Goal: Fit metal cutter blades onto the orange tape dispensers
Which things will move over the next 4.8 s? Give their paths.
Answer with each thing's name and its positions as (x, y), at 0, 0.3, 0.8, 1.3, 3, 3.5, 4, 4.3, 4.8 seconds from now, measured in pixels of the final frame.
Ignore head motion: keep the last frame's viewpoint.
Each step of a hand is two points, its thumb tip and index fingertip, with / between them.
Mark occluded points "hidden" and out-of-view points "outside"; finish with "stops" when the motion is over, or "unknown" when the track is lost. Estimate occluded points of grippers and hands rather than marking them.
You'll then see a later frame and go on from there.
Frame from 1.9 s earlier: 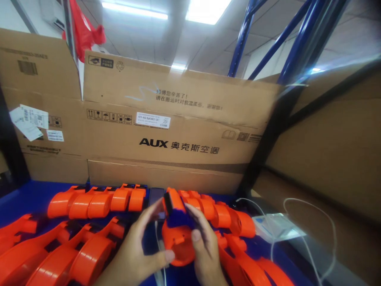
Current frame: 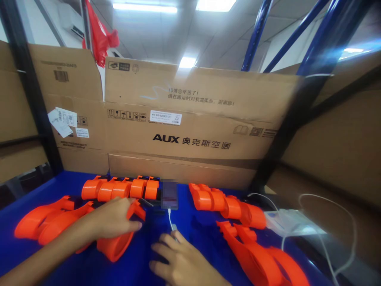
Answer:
orange tape dispenser: (118, 237) (125, 230) (170, 207) (187, 198) (186, 186) stops
orange tape dispenser: (201, 199) (201, 199) (201, 198) (201, 198) (155, 211) (155, 212) (157, 214) (161, 221) (165, 227)
left hand: (140, 222)/(140, 211) (143, 211)/(143, 200) (181, 192)/(175, 183) (194, 186)/(191, 181) (154, 185)/(155, 199) (154, 186)/(155, 200) (156, 188)/(157, 200) (162, 193)/(161, 202) (164, 196)/(163, 206)
right hand: (158, 282)/(150, 266) (165, 275)/(148, 255) (192, 213)/(185, 185) (203, 209)/(200, 192) (180, 240)/(174, 227) (186, 239)/(179, 225) (189, 219)/(187, 225) (187, 220)/(185, 224) (186, 218)/(185, 223)

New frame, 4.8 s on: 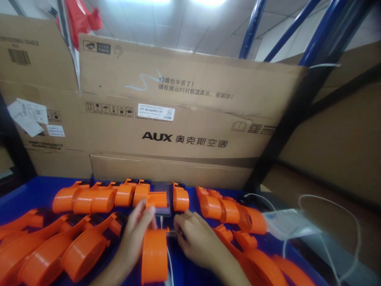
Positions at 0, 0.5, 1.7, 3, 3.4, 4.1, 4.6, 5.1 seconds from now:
orange tape dispenser: (155, 245) (153, 247) (150, 250) (140, 245) (124, 224) (125, 224) (153, 249) (159, 253)
metal cutter blade: (173, 232) (174, 207) (176, 199) (152, 191) (128, 179) (130, 177) (157, 193) hidden
black blade cover: hidden hidden hidden hidden hidden hidden (176, 199) (165, 204)
left hand: (154, 206)/(153, 217) (152, 204)/(153, 217) (153, 204)/(156, 211) (148, 198)/(144, 212) (127, 187)/(129, 196) (124, 187)/(125, 194) (155, 205)/(151, 194) (163, 215)/(157, 198)
right hand: (180, 229)/(179, 235) (182, 201)/(181, 194) (182, 200)/(182, 196) (171, 210)/(166, 197) (163, 233)/(151, 220) (163, 229)/(159, 224) (180, 206)/(180, 195) (175, 211)/(172, 200)

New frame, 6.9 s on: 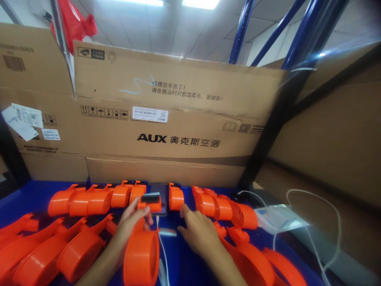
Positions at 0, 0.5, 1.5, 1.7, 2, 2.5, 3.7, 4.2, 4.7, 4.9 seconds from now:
orange tape dispenser: (142, 249) (151, 252) (151, 254) (151, 254) (150, 254) (144, 258) (129, 235) (153, 248) (153, 251) (165, 248)
black blade cover: (151, 199) (155, 203) (156, 206) (156, 207) (156, 205) (159, 210) hidden hidden hidden hidden
blue plastic clip: hidden (178, 204) (167, 217) (167, 219) (166, 218) (168, 218) hidden (146, 203) (150, 208) (152, 209)
left hand: (151, 203)/(150, 203) (157, 211)/(156, 205) (157, 213)/(156, 206) (158, 214)/(155, 203) (157, 213)/(156, 204) (159, 215)/(160, 195) (123, 190)/(143, 192) (146, 204)/(158, 196) (150, 208)/(160, 199) (154, 211)/(158, 202)
right hand: (184, 226)/(182, 216) (176, 202)/(179, 209) (169, 215)/(175, 226) (167, 217)/(173, 228) (166, 217)/(171, 229) (175, 207)/(170, 194) (147, 250)/(144, 231) (170, 204)/(172, 194) (164, 209)/(166, 203) (170, 204)/(166, 203)

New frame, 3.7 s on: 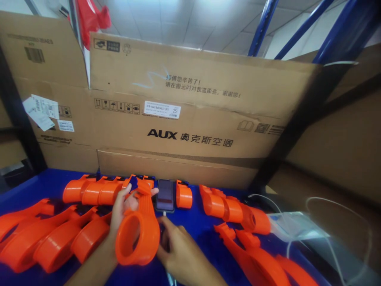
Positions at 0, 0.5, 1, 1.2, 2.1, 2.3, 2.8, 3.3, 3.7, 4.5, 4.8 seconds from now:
orange tape dispenser: (139, 229) (162, 244) (163, 247) (175, 245) (179, 234) (178, 230) (162, 207) (160, 205) (159, 204) (176, 235) (170, 246)
blue plastic clip: hidden (155, 199) (160, 204) (162, 206) (166, 210) (164, 206) (180, 217) (173, 218) (172, 218) (175, 210) (169, 216)
left hand: (133, 184)/(153, 188) (156, 199)/(168, 193) (160, 204)/(169, 196) (164, 207)/(167, 198) (168, 212)/(165, 193) (164, 211)/(159, 190) (159, 216)/(157, 187) (161, 213)/(154, 197) (160, 211)/(153, 198) (159, 222)/(157, 191) (159, 211)/(154, 192)
right hand: (155, 244)/(152, 226) (180, 202)/(182, 192) (175, 206)/(176, 201) (180, 202)/(176, 200) (175, 212)/(175, 199) (178, 213)/(175, 196) (172, 227)/(178, 195) (170, 228)/(172, 202) (169, 229)/(172, 204) (186, 215)/(176, 208) (182, 210)/(177, 227)

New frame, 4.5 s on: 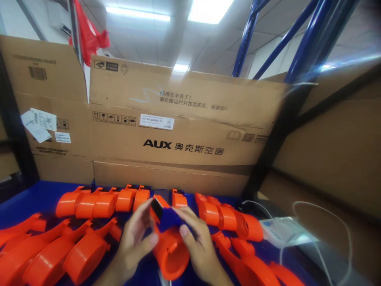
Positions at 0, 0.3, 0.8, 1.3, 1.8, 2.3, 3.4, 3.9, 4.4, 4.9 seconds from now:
orange tape dispenser: (170, 244) (168, 258) (167, 214) (210, 198) (201, 207) (197, 208) stops
orange tape dispenser: (208, 211) (208, 211) (208, 211) (208, 211) (208, 211) (210, 209) (210, 190) (157, 230) (145, 234) (146, 236)
black blade cover: (157, 208) (155, 206) (141, 189) hidden hidden hidden hidden hidden hidden hidden
blue plastic clip: (169, 218) (164, 225) (145, 194) hidden hidden hidden hidden hidden hidden hidden
left hand: (153, 232)/(152, 200) (154, 221)/(149, 201) (137, 198)/(138, 194) (144, 204)/(147, 201) (146, 206)/(150, 206) (148, 208)/(149, 211) (155, 211)/(158, 212) (152, 209)/(151, 207) (145, 204)/(150, 212) (148, 206)/(149, 217)
right hand: (180, 224)/(170, 217) (176, 219)/(172, 236) (164, 238)/(172, 209) (197, 199)/(206, 185) (192, 205)/(197, 194) (211, 219)/(210, 195) (209, 206)/(210, 183) (165, 261)/(155, 218) (178, 242)/(174, 244) (176, 246)/(175, 246)

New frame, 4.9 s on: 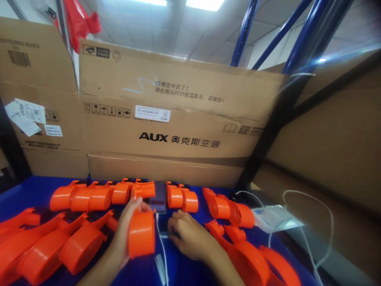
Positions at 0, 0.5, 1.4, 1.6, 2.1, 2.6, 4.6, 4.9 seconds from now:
orange tape dispenser: (142, 226) (146, 229) (148, 243) (147, 245) (151, 247) (156, 242) (126, 218) (131, 221)
metal cutter blade: (164, 233) (167, 222) (182, 196) (178, 199) (176, 199) (170, 194) (135, 179) (137, 181)
left hand: (144, 197)/(146, 208) (147, 200)/(151, 212) (153, 202)/(155, 209) (153, 202)/(155, 210) (156, 207)/(160, 208) (155, 203)/(155, 209) (127, 184)/(131, 199) (130, 189)/(134, 202)
right hand: (172, 234)/(171, 234) (174, 219)/(172, 224) (182, 196)/(183, 189) (179, 199)/(179, 195) (176, 200)/(176, 198) (181, 195)/(178, 193) (161, 232)/(145, 219) (154, 239)/(138, 229)

